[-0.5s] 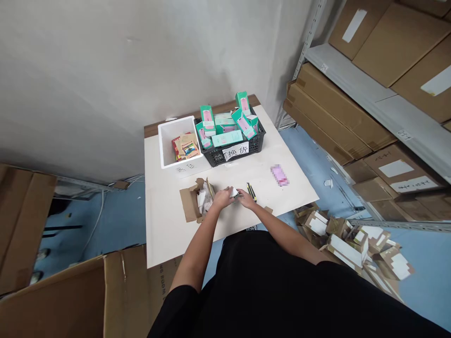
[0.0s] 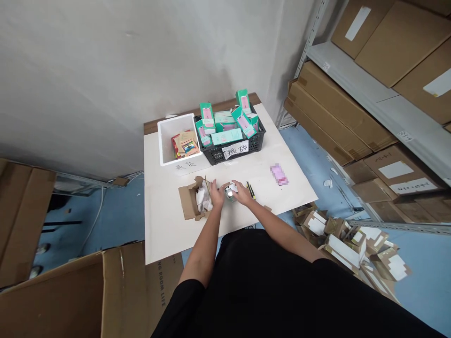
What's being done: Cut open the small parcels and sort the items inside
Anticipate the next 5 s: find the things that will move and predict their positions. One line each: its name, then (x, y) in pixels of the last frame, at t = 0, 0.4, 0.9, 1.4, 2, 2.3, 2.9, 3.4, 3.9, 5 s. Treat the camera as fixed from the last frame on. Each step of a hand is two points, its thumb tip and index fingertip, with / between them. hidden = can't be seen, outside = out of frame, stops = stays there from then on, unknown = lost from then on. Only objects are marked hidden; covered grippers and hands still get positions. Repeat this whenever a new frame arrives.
pale blue tumbler: hidden hidden (230, 192) (229, 173) (218, 163) (221, 161) (223, 163) (222, 161) (221, 161) (226, 183)
right hand: (233, 191)/(232, 181) (232, 194)/(230, 189) (231, 198)/(232, 191) (224, 168)/(234, 162) (225, 179)/(221, 151) (221, 183)/(229, 146) (222, 182)/(233, 147) (221, 180)/(236, 148) (221, 182)/(233, 150) (238, 185)/(237, 190)

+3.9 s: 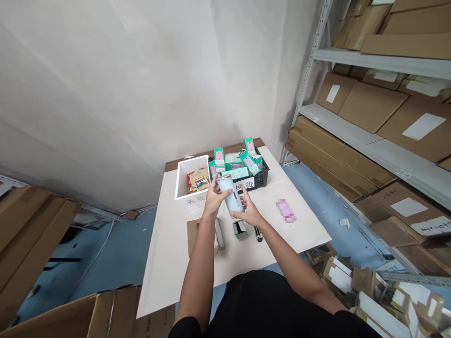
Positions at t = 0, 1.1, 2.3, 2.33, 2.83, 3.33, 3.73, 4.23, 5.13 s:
green and pink product box: (240, 230) (239, 232) (241, 229) (242, 229) (242, 229) (240, 230) (244, 229) (243, 229) (227, 195)
pale blue tumbler: (230, 195) (235, 216) hidden hidden hidden hidden hidden hidden hidden
left hand: (232, 189)/(217, 173) (235, 215)/(229, 204) (237, 228)/(243, 223) (237, 228)/(243, 223) (240, 228)/(242, 216) (236, 222)/(238, 222) (239, 229)/(240, 222) (242, 236)/(243, 230) (224, 195)/(221, 191)
right hand: (230, 215)/(241, 185) (246, 220)/(245, 226) (246, 222)/(244, 224) (246, 222)/(244, 224) (247, 223)/(245, 225) (243, 230)/(241, 228) (251, 228)/(250, 222) (249, 234)/(245, 230) (231, 193)/(232, 190)

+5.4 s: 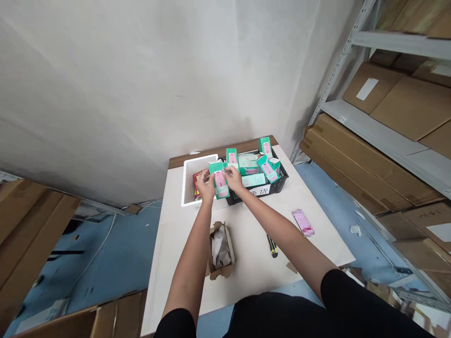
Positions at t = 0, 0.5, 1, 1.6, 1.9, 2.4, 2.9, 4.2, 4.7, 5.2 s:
small open cardboard box with packing: (221, 249) (221, 249) (221, 249) (221, 249) (216, 247) (223, 246) (272, 227) outside hidden hidden
green and pink product box: (219, 180) (224, 169) stops
left hand: (213, 173)/(209, 168) (226, 179)/(223, 173) (225, 179)/(219, 172) (224, 217)/(215, 204) (219, 265)/(218, 253) (221, 277)/(223, 266) (259, 253)/(262, 246) outside (334, 261)/(340, 246) (197, 284)/(195, 264)
right hand: (222, 172)/(223, 170) (234, 173)/(233, 166) (238, 179)/(236, 170) (243, 211)/(240, 198) (223, 258)/(213, 250) (234, 271)/(232, 267) (279, 257)/(277, 254) outside (364, 268)/(361, 250) (229, 268)/(222, 250)

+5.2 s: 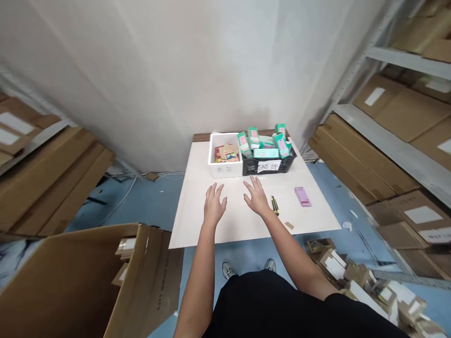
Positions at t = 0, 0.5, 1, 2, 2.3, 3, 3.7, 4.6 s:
taped cardboard parcel with white label: hidden hidden (52, 257) (78, 282) (71, 273) (38, 233) (197, 192) (207, 191)
left hand: (224, 197)/(223, 185) (148, 230)/(141, 219) (95, 274)/(82, 268) (117, 274)/(104, 279) unknown
right hand: (245, 195)/(242, 182) (173, 214)/(164, 205) (116, 238)/(98, 234) (119, 261)/(107, 261) unknown

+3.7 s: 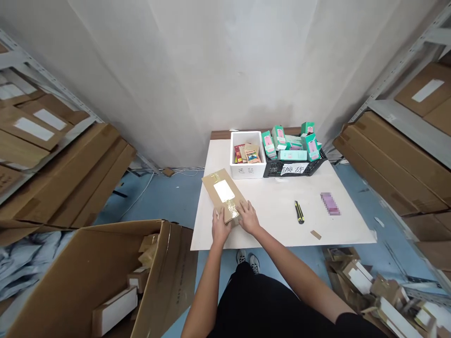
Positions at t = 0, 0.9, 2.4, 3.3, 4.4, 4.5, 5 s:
taped cardboard parcel with white label: (225, 195) (233, 194) (257, 199) (260, 198) (251, 196) stops
yellow and black utility knife: (300, 212) (300, 212) (249, 181) (300, 216) (288, 200) stops
left hand: (231, 222)/(222, 208) (229, 213)/(220, 189) (263, 221)/(250, 196) (259, 203)/(254, 191) unknown
right hand: (241, 221)/(236, 207) (286, 214)/(284, 200) (252, 188)/(248, 180) (300, 226)/(300, 212) (282, 192)/(286, 202) (280, 192)/(285, 202) (280, 200)/(286, 210)

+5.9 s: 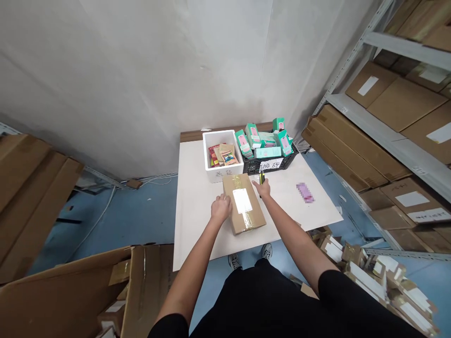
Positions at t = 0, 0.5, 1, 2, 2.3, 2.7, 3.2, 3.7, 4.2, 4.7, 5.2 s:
taped cardboard parcel with white label: (242, 203) (236, 202) (239, 201) (238, 203) (241, 203) (270, 208) (248, 215) (235, 217) (230, 209) (223, 213) (229, 210)
yellow and black utility knife: (261, 180) (268, 198) (274, 191) (283, 207) (274, 196) (285, 187) (264, 212) (255, 221) (244, 212) (241, 212) (245, 201)
left hand: (231, 202)/(230, 199) (238, 196)/(233, 187) (244, 200)/(239, 190) (245, 200)/(239, 190) (239, 197)/(231, 190) (263, 213)/(263, 201) (227, 220)/(226, 210) (230, 224)/(222, 215) (219, 216)/(214, 211) (211, 214)/(198, 198) (228, 214)/(214, 196)
right hand: (252, 182)/(261, 182) (256, 205)/(266, 201) (271, 185)/(270, 192) (277, 200)/(279, 209) (267, 192)/(275, 193) (284, 183)/(283, 188) (262, 203)/(260, 207) (252, 208)/(254, 215) (240, 205)/(239, 206) (236, 207)/(239, 211) (240, 197)/(241, 199)

